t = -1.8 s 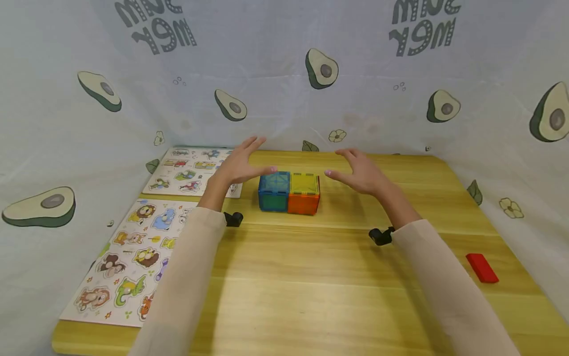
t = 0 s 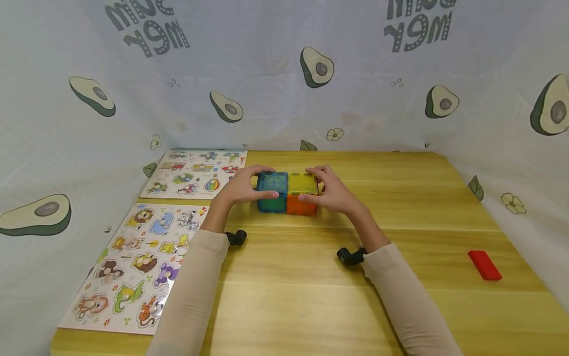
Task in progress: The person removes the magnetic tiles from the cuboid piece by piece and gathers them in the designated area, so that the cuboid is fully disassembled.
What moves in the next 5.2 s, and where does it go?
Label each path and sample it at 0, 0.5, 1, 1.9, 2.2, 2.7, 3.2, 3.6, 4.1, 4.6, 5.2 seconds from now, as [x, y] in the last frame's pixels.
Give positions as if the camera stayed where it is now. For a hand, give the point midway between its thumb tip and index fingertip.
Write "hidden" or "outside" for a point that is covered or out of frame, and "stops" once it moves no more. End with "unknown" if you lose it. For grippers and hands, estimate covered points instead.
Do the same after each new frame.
yellow square magnetic tile: [302, 184] [302, 183] [303, 184] [310, 180] [324, 173] [338, 171] [333, 176] [333, 171] stops
right hand: [313, 183] [312, 184] [312, 185] [320, 180] [334, 173] [348, 171] [343, 176] [343, 173] [343, 173] [343, 173] [332, 182]

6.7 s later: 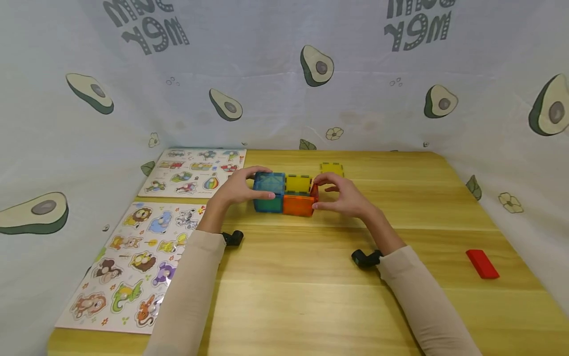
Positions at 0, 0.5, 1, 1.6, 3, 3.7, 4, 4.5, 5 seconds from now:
red square magnetic tile: [316, 195] [317, 193] [323, 195] [336, 187] [360, 175] stops
right hand: [324, 194] [326, 194] [333, 191] [342, 184] [369, 177] [369, 174] [371, 168] [366, 169] [344, 177]

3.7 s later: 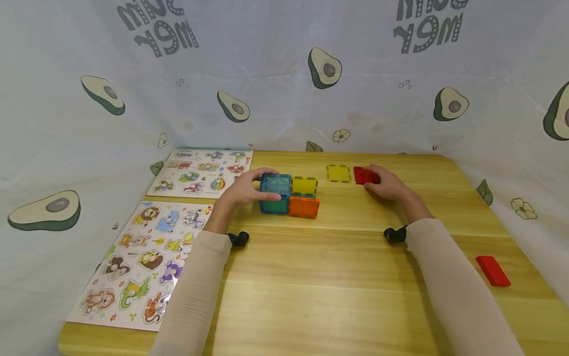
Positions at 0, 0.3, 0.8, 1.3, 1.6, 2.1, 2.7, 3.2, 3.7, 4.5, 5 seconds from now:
orange square magnetic tile: [304, 208] [304, 208] [304, 208] [304, 208] [304, 208] [304, 208] [304, 207] [304, 207] [304, 207] [322, 195] [345, 186]
right hand: [376, 176] [378, 171] [373, 172] [351, 180] [342, 187] [333, 194] [321, 202] [321, 206] [321, 207] [338, 192] [362, 179]

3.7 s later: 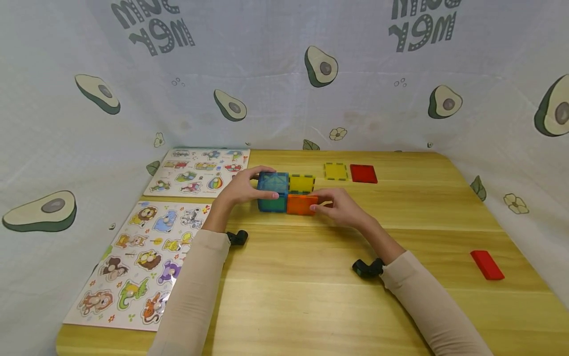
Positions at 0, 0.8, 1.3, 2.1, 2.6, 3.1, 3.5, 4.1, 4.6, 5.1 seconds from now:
orange square magnetic tile: [302, 205] [320, 193] [342, 184] [389, 172] [395, 175] stops
right hand: [319, 204] [335, 190] [359, 177] [411, 165] [416, 168] [414, 173] [414, 171] [388, 168] [356, 173] [337, 177]

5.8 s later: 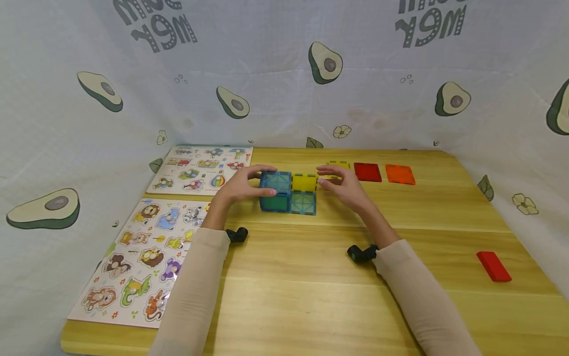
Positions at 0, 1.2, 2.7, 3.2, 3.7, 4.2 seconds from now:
yellow square magnetic tile: [305, 183] [304, 182] [332, 182] [342, 190] stops
right hand: [329, 175] [325, 180] [351, 175] [360, 180] [359, 192] [358, 194]

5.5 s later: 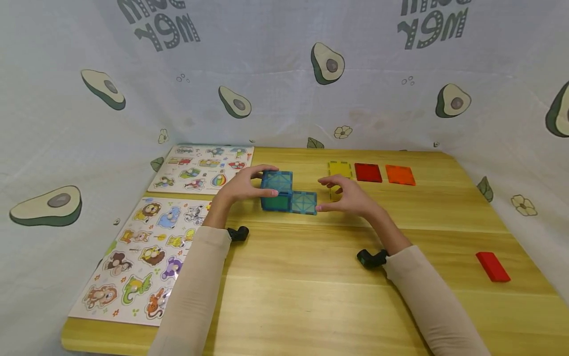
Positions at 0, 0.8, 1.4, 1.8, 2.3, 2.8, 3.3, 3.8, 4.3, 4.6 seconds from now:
light blue square magnetic tile: [304, 203] [304, 203] [305, 203] [305, 203] [310, 199] [327, 191] [348, 189] [369, 190] [373, 196] [374, 196]
right hand: [329, 195] [317, 201] [313, 203] [313, 205] [318, 201] [338, 192] [358, 190] [379, 193] [383, 198] [384, 198]

